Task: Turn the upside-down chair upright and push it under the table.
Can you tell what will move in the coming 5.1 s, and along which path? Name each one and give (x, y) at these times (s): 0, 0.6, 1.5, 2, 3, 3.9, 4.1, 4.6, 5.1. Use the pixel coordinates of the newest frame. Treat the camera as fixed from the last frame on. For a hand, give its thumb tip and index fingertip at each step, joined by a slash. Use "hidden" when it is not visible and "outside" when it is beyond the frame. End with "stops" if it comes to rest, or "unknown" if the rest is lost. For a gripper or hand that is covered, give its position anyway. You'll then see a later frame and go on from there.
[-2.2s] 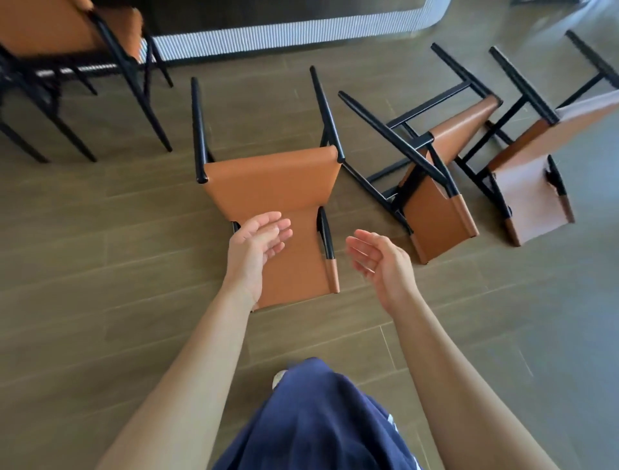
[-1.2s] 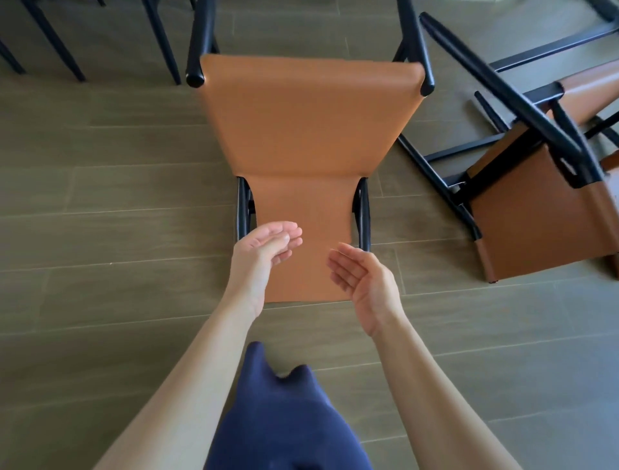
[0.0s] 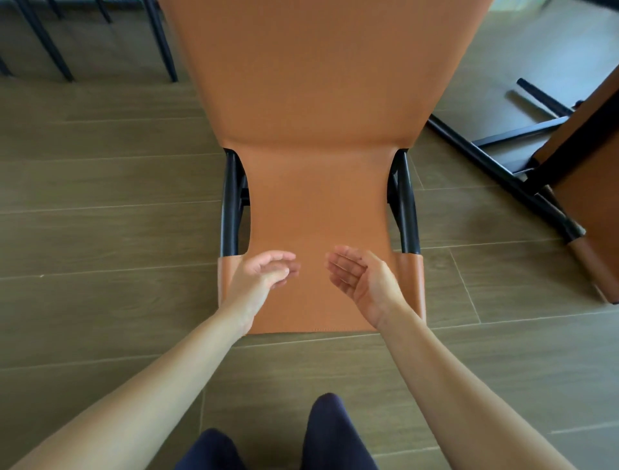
orange leather chair with black frame: (317, 145) (317, 145) (317, 167) (315, 158) outside outside outside outside outside
left hand: (285, 271)/(296, 257) (285, 317)/(293, 303) (293, 332)/(302, 302) (289, 331)/(303, 298) (239, 85)/(300, 85) outside outside outside outside
right hand: (350, 253)/(334, 250) (352, 316)/(341, 318) (341, 324)/(337, 319) (340, 318)/(338, 312) (399, 45)/(374, 70) outside outside outside outside

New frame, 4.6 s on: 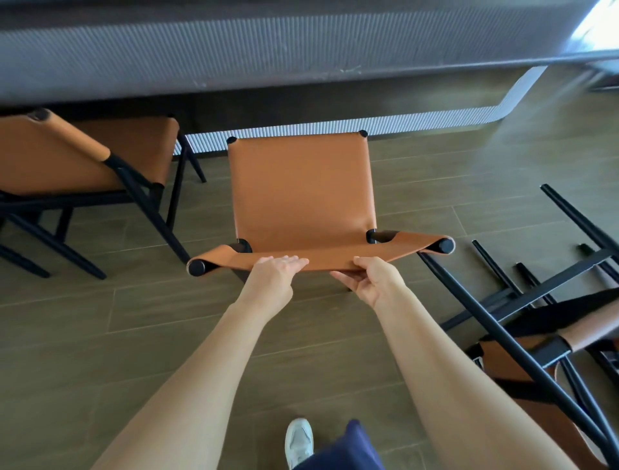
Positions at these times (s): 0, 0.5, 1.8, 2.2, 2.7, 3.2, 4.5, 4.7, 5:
orange leather chair with black frame: (305, 218) (308, 173) (299, 149) (293, 146) (288, 141) (285, 123) (296, 45) (292, 40) (276, 23)
left hand: (279, 273)/(306, 248) (303, 203)/(300, 203) (271, 173)/(282, 183) (276, 160)/(274, 175) (281, 166)/(275, 171) (266, 132)/(262, 146) (265, 51)/(262, 42) (262, 38)/(257, 27) (245, 21)/(240, 8)
right hand: (351, 264)/(350, 257) (341, 205)/(337, 205) (341, 161)/(335, 190) (330, 162)/(332, 176) (334, 162)/(341, 168) (330, 143)/(335, 145) (323, 50)/(325, 44) (320, 37)/(327, 44) (304, 16)/(312, 18)

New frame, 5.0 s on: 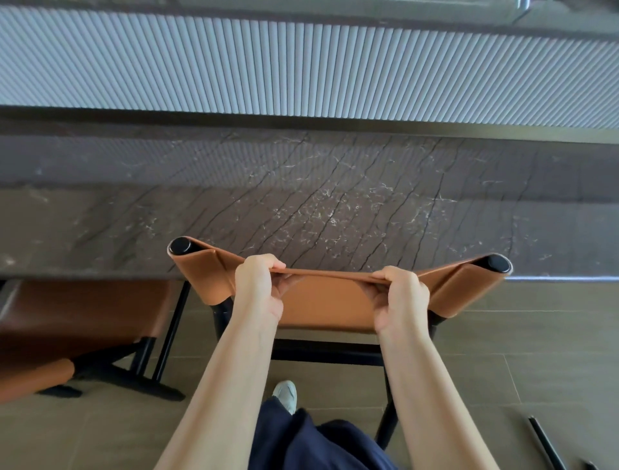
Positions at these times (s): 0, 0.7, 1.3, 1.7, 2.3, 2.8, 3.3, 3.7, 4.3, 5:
orange leather chair with black frame: (329, 305) (278, 293) (284, 319) (284, 333) (266, 361) (264, 362) (266, 347) (265, 355) (262, 369) (326, 352)
left hand: (282, 269)/(277, 260) (234, 283)/(228, 275) (230, 322)/(227, 314) (230, 336)/(228, 325) (234, 376)/(229, 361) (237, 379)/(233, 362) (236, 346)/(232, 334) (236, 358)/(232, 348) (236, 369)/(236, 366) outside
right hand: (372, 274)/(383, 267) (316, 283)/(321, 278) (314, 323)/(317, 321) (314, 336)/(320, 331) (314, 374)/(324, 365) (314, 375)/(325, 362) (315, 345)/(327, 340) (313, 360)/(323, 355) (325, 378)/(324, 378) outside

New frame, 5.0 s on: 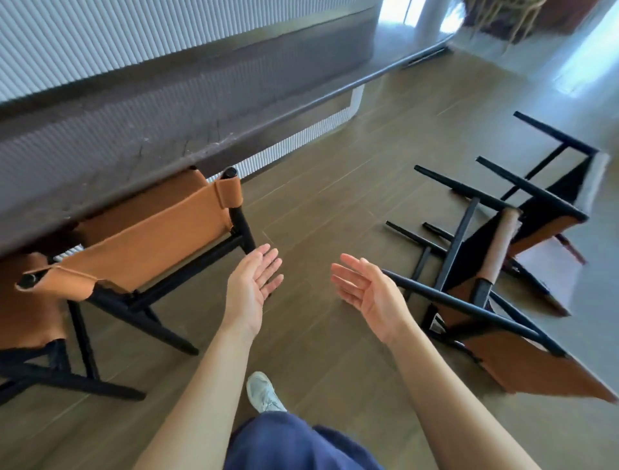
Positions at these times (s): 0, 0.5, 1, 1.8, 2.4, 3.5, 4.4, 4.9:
left hand: (258, 255)/(269, 245) (469, 323)/(483, 317) outside outside outside outside (568, 397)/(551, 390) (563, 394)/(556, 389)
right hand: (359, 263)/(341, 259) (594, 373)/(565, 357) outside outside outside outside (558, 404)/(548, 409) (546, 394)/(541, 392)

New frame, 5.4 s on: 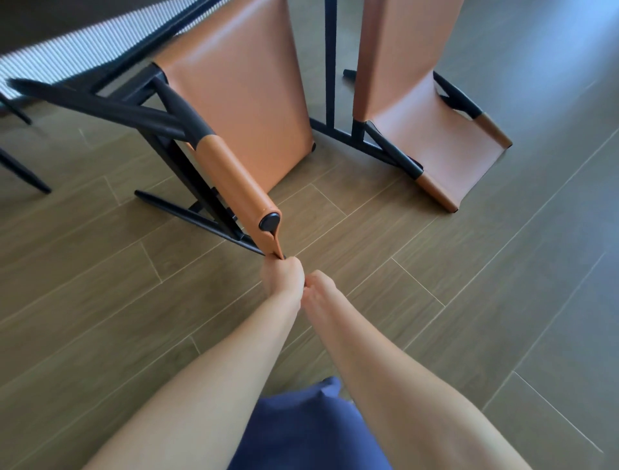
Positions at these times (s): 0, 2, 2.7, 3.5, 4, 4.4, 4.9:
orange leather chair with black frame: (222, 145) outside outside outside outside outside outside
left hand: (283, 264)/(285, 256) outside outside outside outside outside outside
right hand: (304, 283)/(304, 278) outside outside outside outside outside outside

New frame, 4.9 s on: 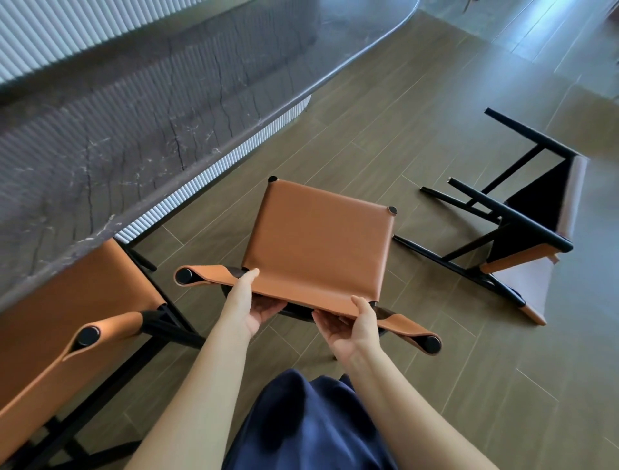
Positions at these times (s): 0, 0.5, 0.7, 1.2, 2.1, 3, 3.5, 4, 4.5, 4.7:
orange leather chair with black frame: (317, 264) (315, 263) (318, 251) (326, 221) (352, 147) (260, 114) (227, 139) (232, 152) (245, 172) (246, 172)
left hand: (261, 271)/(265, 277) (255, 287)/(259, 276) (261, 263)/(263, 252) (275, 210)/(277, 200) (301, 128)/(305, 116) (197, 104)/(194, 91) (185, 152)/(174, 150) (201, 174)/(193, 169) (229, 196)/(222, 194) (230, 196)/(224, 194)
right hand: (344, 293)/(336, 302) (342, 307)/(350, 298) (350, 286)/(357, 277) (366, 232)/(371, 224) (390, 147)/(393, 140) (288, 75)/(292, 70) (250, 111)/(254, 104) (264, 131)/(265, 124) (286, 159)/(286, 150) (287, 159)/(288, 150)

